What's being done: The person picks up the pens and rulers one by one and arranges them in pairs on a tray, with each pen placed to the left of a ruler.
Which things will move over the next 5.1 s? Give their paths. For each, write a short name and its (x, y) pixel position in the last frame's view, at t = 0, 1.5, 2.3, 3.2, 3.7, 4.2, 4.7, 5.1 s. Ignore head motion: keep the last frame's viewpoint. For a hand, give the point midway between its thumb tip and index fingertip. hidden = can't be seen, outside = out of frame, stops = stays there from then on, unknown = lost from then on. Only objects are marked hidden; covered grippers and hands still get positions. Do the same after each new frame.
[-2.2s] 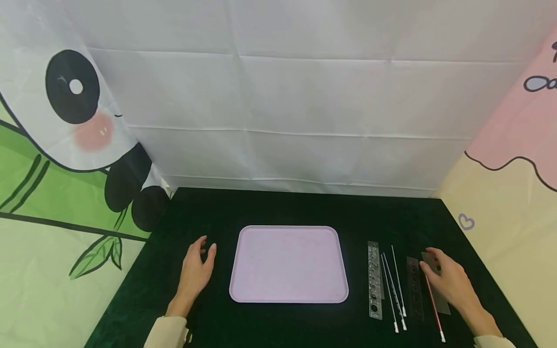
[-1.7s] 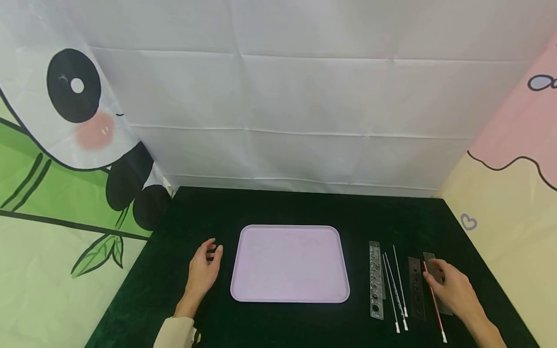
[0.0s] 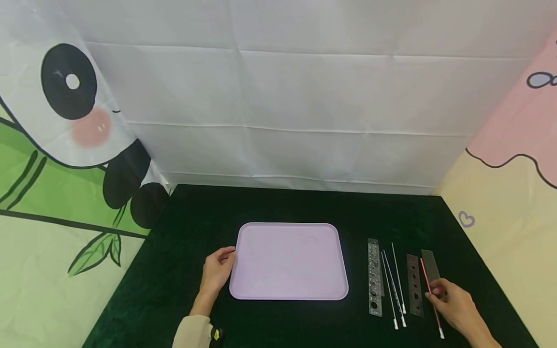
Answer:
red paintbrush pen: (431, 297) (429, 300) (413, 285) (397, 275) (387, 269) (377, 264) (367, 260) (359, 256)
right hand: (420, 290) (417, 291) (405, 275) (389, 267) (378, 260) (368, 256) (359, 251) (352, 248)

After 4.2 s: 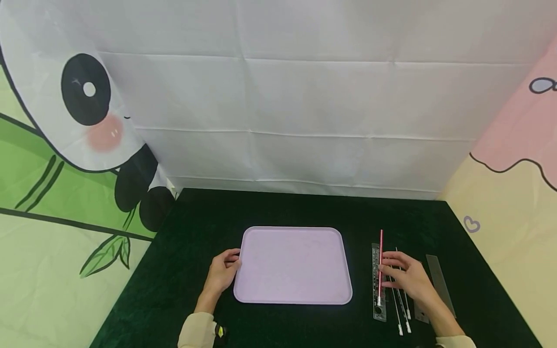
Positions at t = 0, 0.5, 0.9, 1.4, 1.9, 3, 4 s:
red paintbrush pen: (380, 268) (371, 264) (363, 260) (357, 258) (348, 257) (318, 260) (301, 261)
right hand: (372, 260) (363, 255) (356, 252) (349, 250) (341, 250) (312, 251) (293, 251)

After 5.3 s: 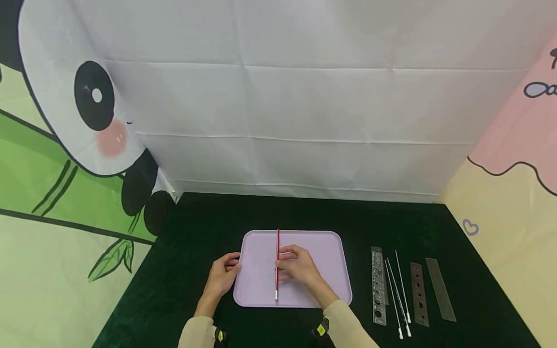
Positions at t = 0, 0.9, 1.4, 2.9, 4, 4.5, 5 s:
red paintbrush pen: (277, 265) (262, 267) (254, 269) (247, 268) stops
right hand: (270, 256) (254, 259) (247, 261) (240, 260) (240, 261) (243, 258) (250, 258)

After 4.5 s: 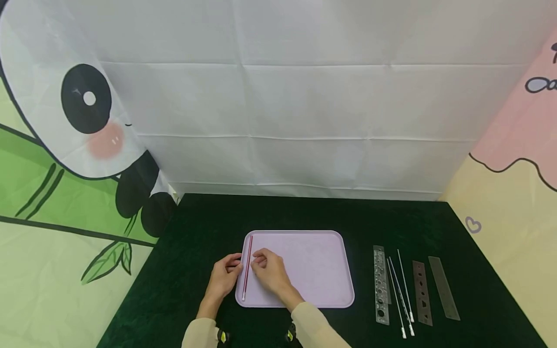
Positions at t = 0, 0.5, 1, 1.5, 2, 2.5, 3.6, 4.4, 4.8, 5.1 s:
right hand: (246, 258) (253, 259) (262, 261) (275, 263) (282, 263) (290, 262) (314, 270) (335, 277) (348, 280) (354, 283)

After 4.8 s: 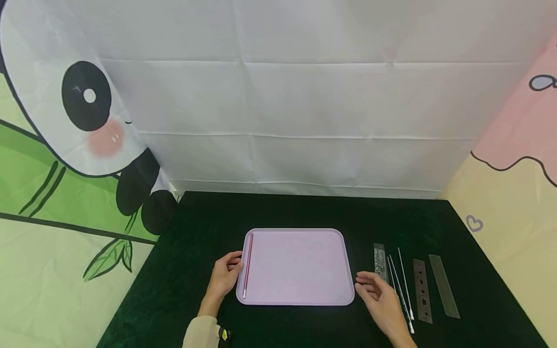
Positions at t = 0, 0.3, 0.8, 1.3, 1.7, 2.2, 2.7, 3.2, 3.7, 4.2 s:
clear patterned stencil ruler: (380, 268) (380, 268) (380, 268) (381, 285) (382, 283) (380, 283) (379, 282) (378, 282) (373, 275) (367, 271)
right hand: (348, 278) (355, 281) (366, 289) (373, 291) (372, 292) (371, 289) (373, 286) (373, 285) (369, 279) (364, 275)

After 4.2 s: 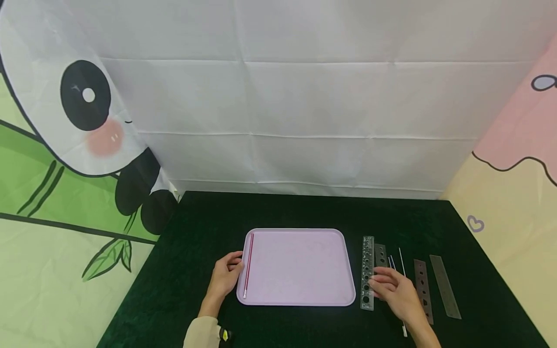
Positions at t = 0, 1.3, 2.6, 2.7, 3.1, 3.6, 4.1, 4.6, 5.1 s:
clear patterned stencil ruler: (367, 273) (346, 270) (324, 265) (322, 265) (317, 264) (311, 262) (303, 261) (293, 260) (287, 261)
right hand: (364, 275) (342, 273) (319, 266) (317, 266) (313, 265) (306, 262) (298, 261) (288, 260) (280, 261)

